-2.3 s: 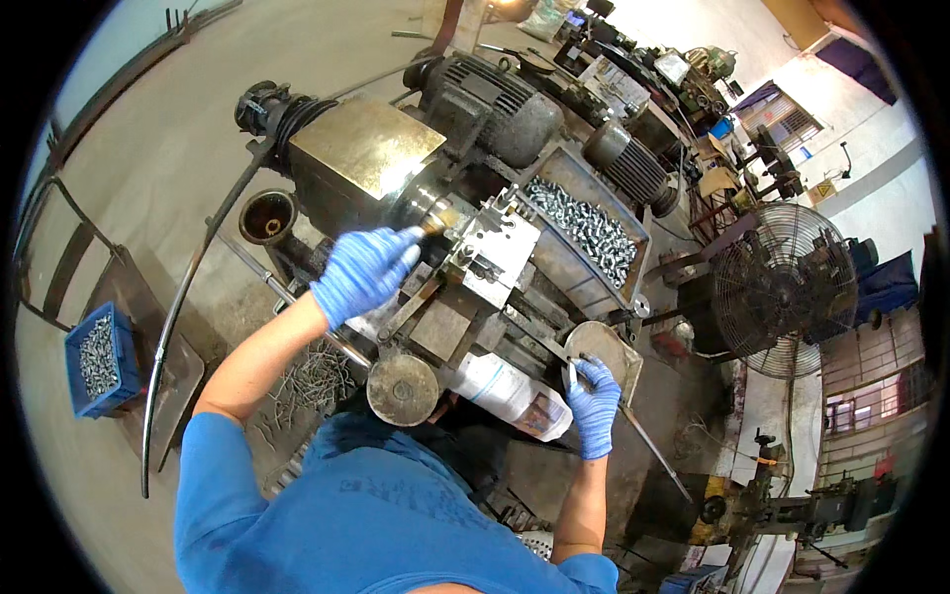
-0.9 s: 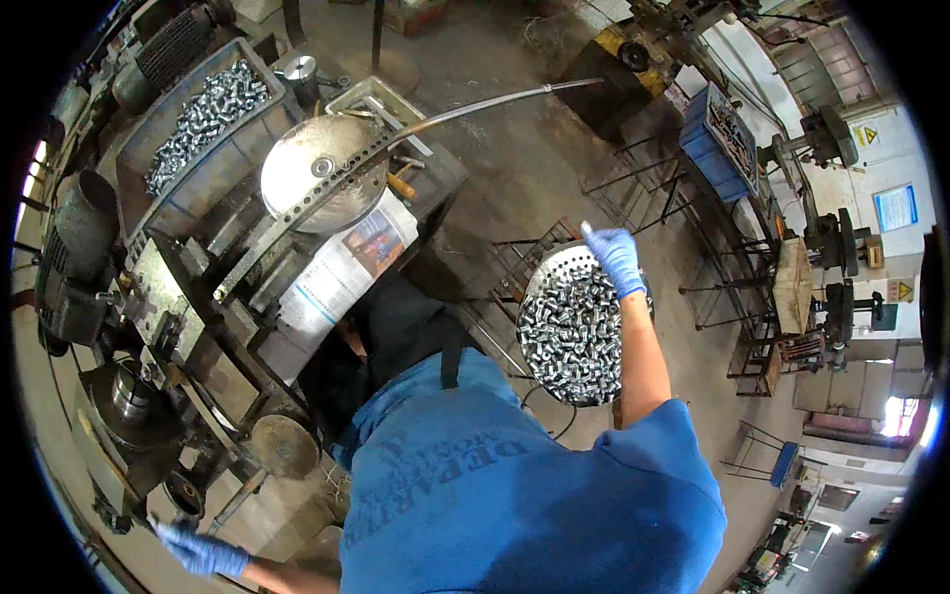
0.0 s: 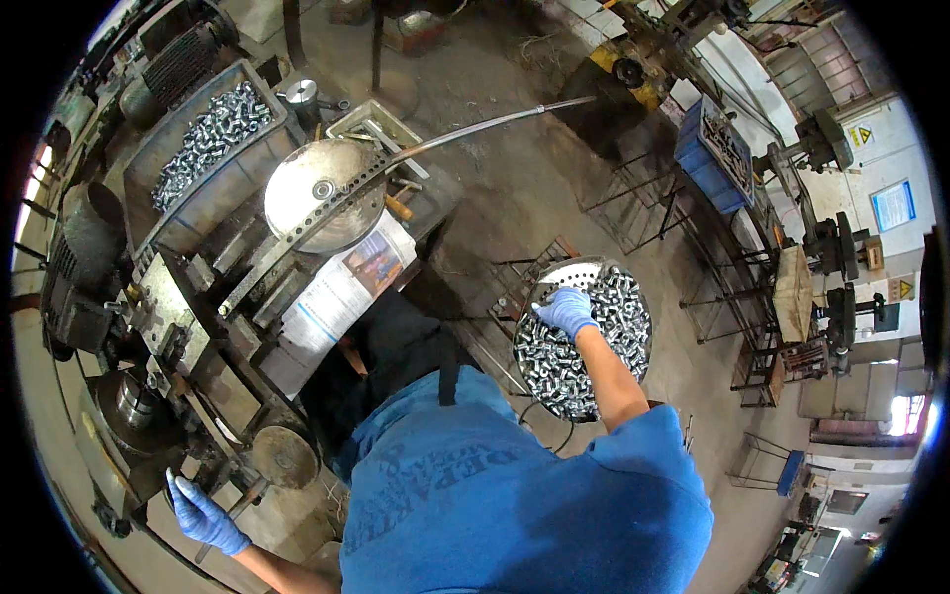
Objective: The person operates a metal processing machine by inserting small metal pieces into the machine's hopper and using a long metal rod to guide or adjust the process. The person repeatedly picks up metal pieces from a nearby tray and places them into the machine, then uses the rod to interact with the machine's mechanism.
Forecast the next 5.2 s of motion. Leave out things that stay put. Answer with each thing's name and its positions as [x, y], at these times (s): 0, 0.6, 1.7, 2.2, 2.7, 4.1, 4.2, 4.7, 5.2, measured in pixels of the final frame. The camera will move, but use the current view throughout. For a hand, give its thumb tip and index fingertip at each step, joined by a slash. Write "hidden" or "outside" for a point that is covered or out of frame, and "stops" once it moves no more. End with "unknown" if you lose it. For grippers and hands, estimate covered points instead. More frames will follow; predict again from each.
long chuck clamping lever: [175, 555] [175, 555] [175, 555] [226, 578] [224, 581] outside stops
short steel lever with round hub: [230, 512] [230, 512] [230, 512] [230, 512] [230, 512] [230, 512] [230, 512] [217, 548] [206, 574]
long steel feed lever: [487, 123] [487, 123] [487, 123] [487, 123] [487, 123] [487, 123] [487, 123] [487, 125] [508, 177]
sliding tool block: [168, 312] [168, 312] [168, 312] [168, 312] [168, 312] [168, 312] [168, 312] [204, 274] [197, 294]
small metal elbow fitting: [540, 303] [265, 410] [195, 410] hidden hidden [153, 357] [153, 357] [153, 357] hidden
left hand: [179, 481]/[164, 471] [236, 413]/[257, 396] [205, 503]/[200, 486] [255, 583]/[253, 587] [265, 585]/[261, 593] [266, 471]/[264, 476] [262, 476]/[260, 478] [243, 515]/[239, 517] [215, 540]/[217, 532]
right hand: [533, 304]/[552, 301] [304, 453]/[283, 431] [228, 457]/[214, 424] [168, 400]/[169, 365] [166, 409]/[169, 373] [276, 199]/[284, 190] [340, 164]/[349, 159] [497, 132]/[509, 115] [567, 198]/[584, 200]

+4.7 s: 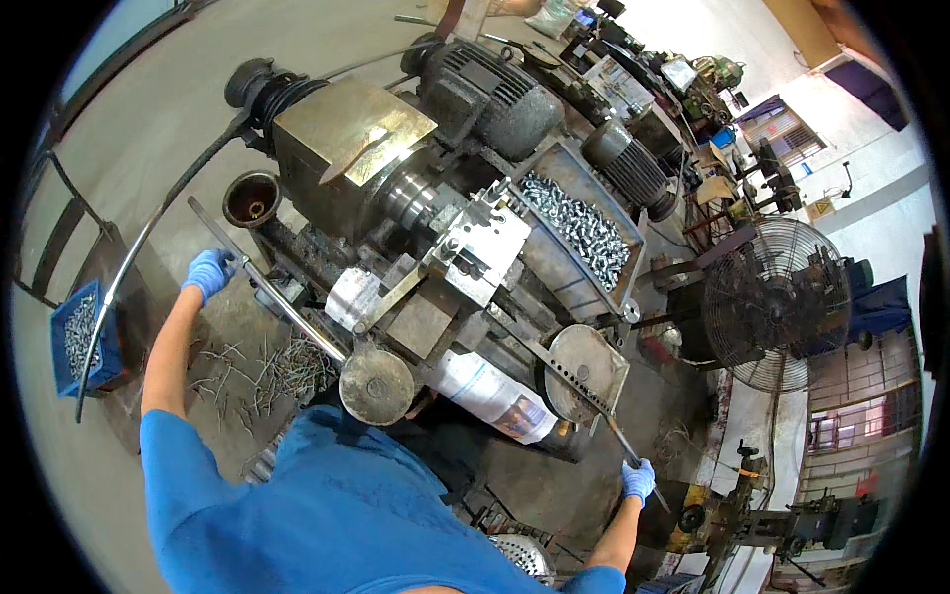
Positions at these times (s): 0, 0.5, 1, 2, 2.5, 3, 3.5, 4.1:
long steel feed lever: [629, 453] [592, 481] [586, 490] [583, 491] stops
left hand: [235, 267]/[230, 259] [210, 224]/[217, 229] [231, 220]/[234, 227] stops
right hand: [625, 461]/[639, 463] [591, 528]/[593, 541] [580, 545]/[582, 560] [576, 548]/[577, 563] [575, 549]/[575, 565] [572, 550]/[572, 566] stops

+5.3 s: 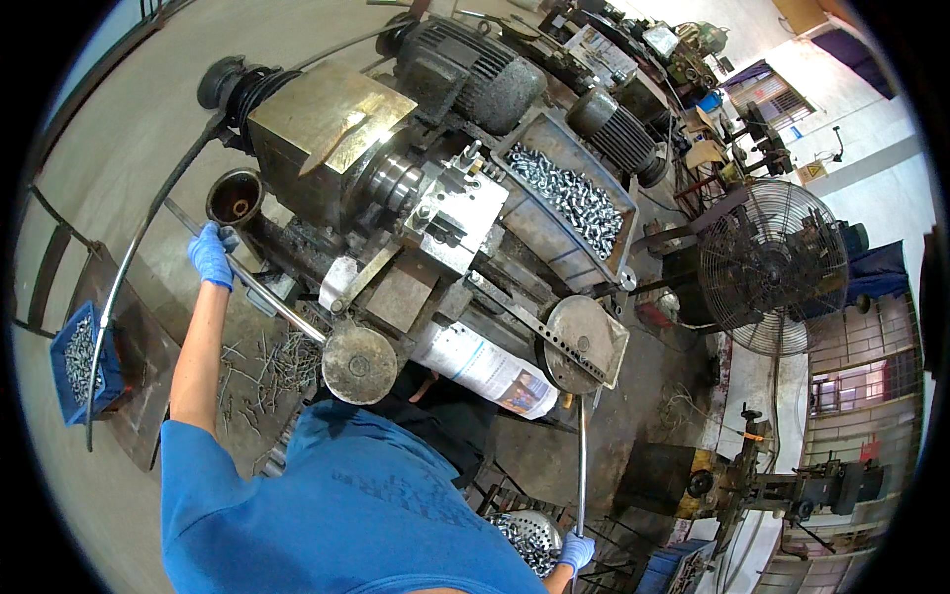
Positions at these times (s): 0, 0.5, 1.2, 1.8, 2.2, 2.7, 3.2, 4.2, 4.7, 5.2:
long chuck clamping lever: [128, 260] [128, 260] [128, 260] [128, 260] [128, 260] [128, 260] [128, 260] [139, 247] [169, 254] [148, 281]
long steel feed lever: [582, 466] [580, 468] [581, 468] [639, 396] [650, 420] stops
small metal elbow fitting: hidden hidden hidden hidden [426, 196] [426, 196] [426, 196] hidden hidden [492, 196]
left hand: [212, 222]/[219, 222] [212, 222]/[218, 222] [209, 225]/[215, 226] [218, 229]/[224, 235] [239, 266]/[235, 269] [274, 300]/[265, 300] [211, 279]/[206, 268] [110, 277]/[118, 304] [155, 315]/[155, 330] [210, 217]/[198, 185]
right hand: [575, 529]/[576, 543] [573, 528]/[574, 545] [571, 492]/[586, 498] [636, 391]/[648, 392] [592, 418]/[614, 415] [586, 430]/[590, 432] [524, 274]/[540, 269] [373, 210]/[401, 198] [378, 211]/[415, 211] [483, 194]/[495, 210]

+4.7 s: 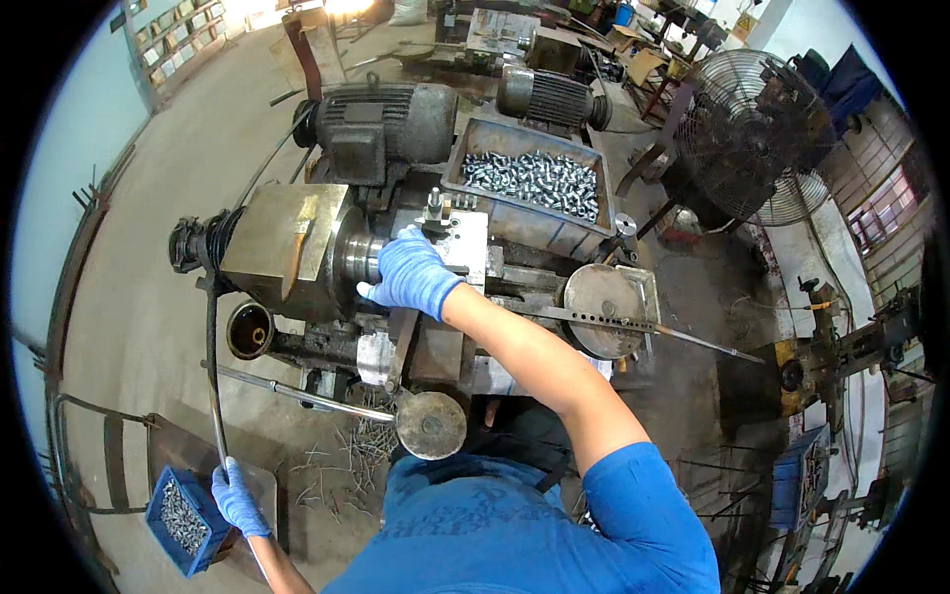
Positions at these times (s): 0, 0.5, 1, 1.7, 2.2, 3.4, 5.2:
wooden-handled brush: [298, 245] [298, 245] [323, 256] [322, 251] [295, 240] stops
long chuck clamping lever: [215, 404] [206, 439] [206, 439] [206, 439] [206, 439] [206, 439] [208, 399]
left hand: [228, 457]/[233, 468] [232, 364]/[209, 343] [323, 288]/[313, 267] [311, 280]/[305, 261] [266, 261]/[254, 235] [220, 313]/[205, 287] [220, 432]/[218, 438]
right hand: [366, 289]/[398, 271] [444, 230]/[464, 236] [562, 294]/[582, 267] [637, 354]/[653, 338] [681, 471]/[683, 482] [634, 487]/[646, 497] [380, 268]/[397, 263]

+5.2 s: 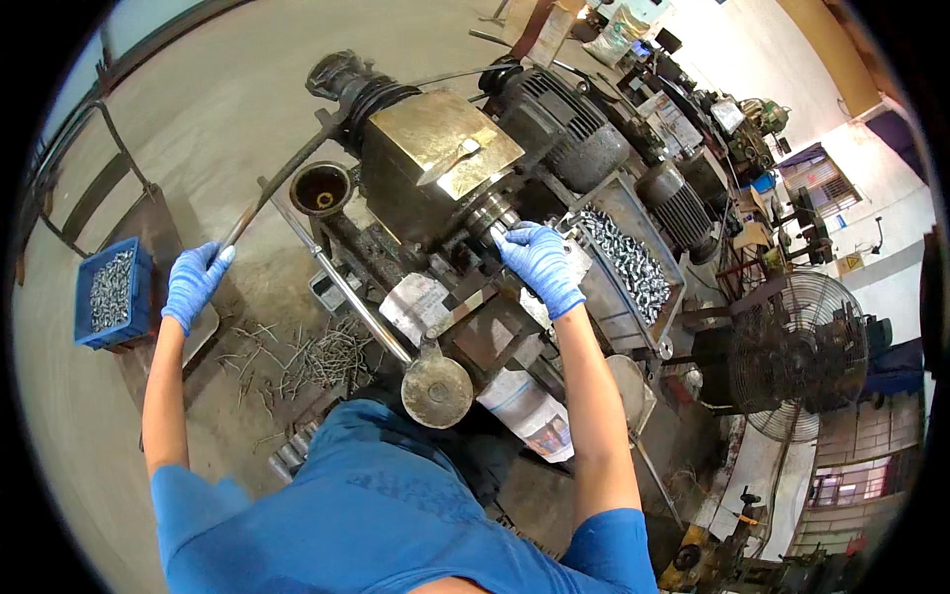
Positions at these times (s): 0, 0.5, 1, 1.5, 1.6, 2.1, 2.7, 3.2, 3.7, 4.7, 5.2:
wooden-handled brush: [453, 159] [453, 159] [453, 159] [453, 159] [448, 161] [436, 103] [515, 206] [500, 260] [332, 191] stops
long chuck clamping lever: [249, 214] [225, 249] [195, 184] [185, 240] stops
left hand: [232, 251]/[222, 254] [210, 291]/[200, 283] [169, 210]/[169, 196] [446, 190]/[447, 156] [433, 183]/[437, 163] [438, 111]/[424, 113] [497, 201]/[489, 199] [486, 267]/[485, 257] [311, 203]/[312, 191] [327, 183]/[316, 185] [327, 184]/[316, 186]
right hand: [493, 237]/[504, 243] [494, 207]/[508, 231] [491, 213]/[506, 233] [541, 356]/[553, 358] [554, 379]/[563, 381] [560, 411]/[567, 410] [567, 434]/[571, 431] [559, 440]/[564, 438] [564, 437]/[567, 436] [565, 443]/[568, 439] [565, 445]/[569, 443]

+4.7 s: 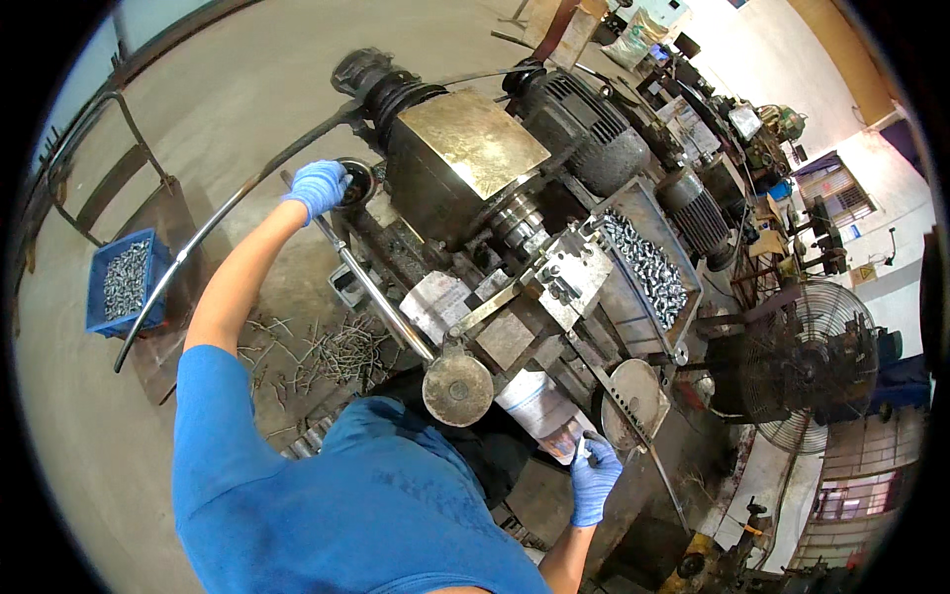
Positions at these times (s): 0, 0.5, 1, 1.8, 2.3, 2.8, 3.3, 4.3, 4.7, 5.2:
wooden-handled brush: [350, 181] [350, 183] [320, 149] [451, 130] stops
long steel feed lever: [668, 486] [668, 486] [668, 486] [668, 486] [668, 486] [663, 484] [620, 515] [607, 522] stops
left hand: [350, 179]/[338, 181] [349, 180]/[337, 182] [307, 137]/[299, 142] [418, 151]/[419, 123] [375, 221]/[373, 215] [298, 220]/[304, 228] [330, 278]/[329, 271] [315, 196]/[317, 201] stops
right hand: [580, 444]/[584, 440] [581, 446]/[585, 444] [586, 447]/[588, 448] [589, 464]/[594, 464] [632, 503]/[633, 509] [650, 474]/[670, 469] [618, 497]/[621, 508] [587, 577]/[582, 589] stops

